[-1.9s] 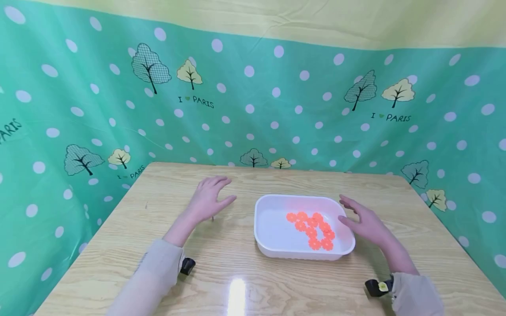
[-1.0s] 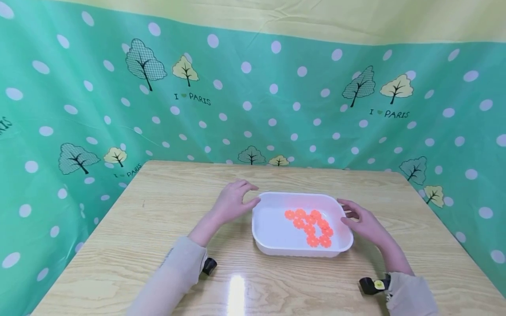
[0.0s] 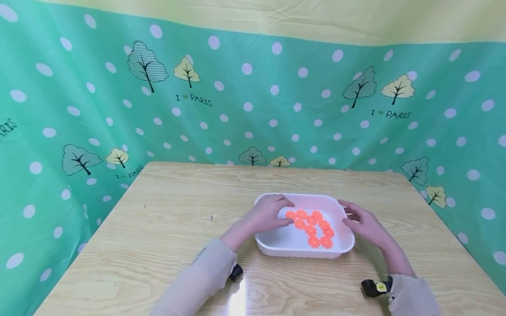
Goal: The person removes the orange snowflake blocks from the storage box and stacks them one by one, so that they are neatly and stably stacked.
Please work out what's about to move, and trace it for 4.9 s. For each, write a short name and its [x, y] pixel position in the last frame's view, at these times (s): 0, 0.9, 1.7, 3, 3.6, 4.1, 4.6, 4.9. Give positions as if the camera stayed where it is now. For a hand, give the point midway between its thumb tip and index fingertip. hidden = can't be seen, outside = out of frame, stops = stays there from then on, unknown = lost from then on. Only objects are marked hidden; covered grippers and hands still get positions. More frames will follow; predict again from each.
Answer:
orange snowflake block: [314, 242] [314, 242] [314, 242] [312, 241] [312, 233] [314, 227] [312, 221] [307, 219]
left hand: [292, 215] [315, 230] [316, 245] [311, 245] [312, 238] [314, 231] [314, 226] [309, 223]

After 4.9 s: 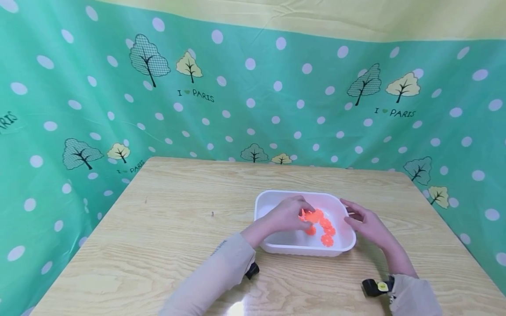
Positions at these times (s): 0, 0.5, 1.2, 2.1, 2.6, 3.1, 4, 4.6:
orange snowflake block: [308, 217] [298, 213] [281, 208] [257, 203] [246, 204] [239, 207] [223, 213] [220, 214]
left hand: [311, 221] [299, 217] [281, 212] [257, 206] [244, 208] [237, 210] [221, 215] [218, 217]

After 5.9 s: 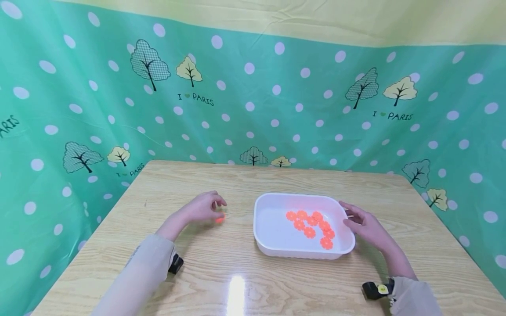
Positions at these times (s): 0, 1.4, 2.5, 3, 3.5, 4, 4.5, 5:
left hand: [221, 213] [257, 201] [290, 212] [294, 215] [293, 217] [293, 221] [289, 222] [288, 225]

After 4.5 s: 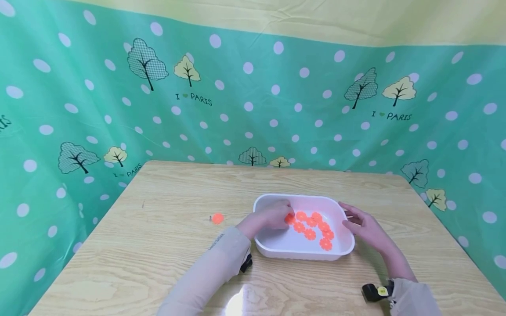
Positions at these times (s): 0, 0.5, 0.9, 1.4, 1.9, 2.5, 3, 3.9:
orange snowflake block: [290, 219] [289, 222] [289, 222] [290, 221] [291, 218] [285, 216] [278, 212] [261, 208]
left hand: [288, 223] [287, 226] [286, 227] [289, 226] [291, 222] [285, 220] [278, 216] [261, 211]

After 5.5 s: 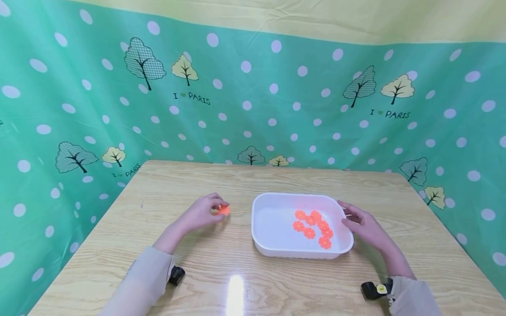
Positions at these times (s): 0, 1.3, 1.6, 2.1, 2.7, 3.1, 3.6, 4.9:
orange snowflake block: [224, 210] [216, 216] stops
left hand: [223, 213] [215, 219] [215, 219] [215, 220] [215, 220] [222, 213] [236, 207] [284, 223]

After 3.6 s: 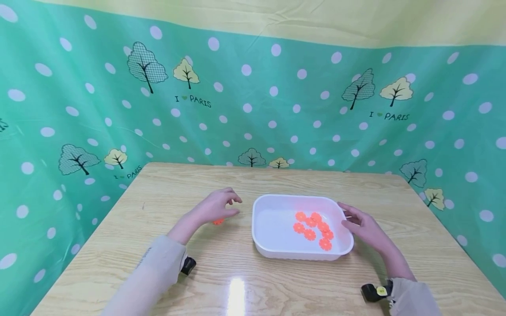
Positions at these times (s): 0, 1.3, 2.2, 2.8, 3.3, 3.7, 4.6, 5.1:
left hand: [237, 209] [284, 224] [300, 229] [300, 232] [298, 234] [298, 236] [297, 233] [298, 227]

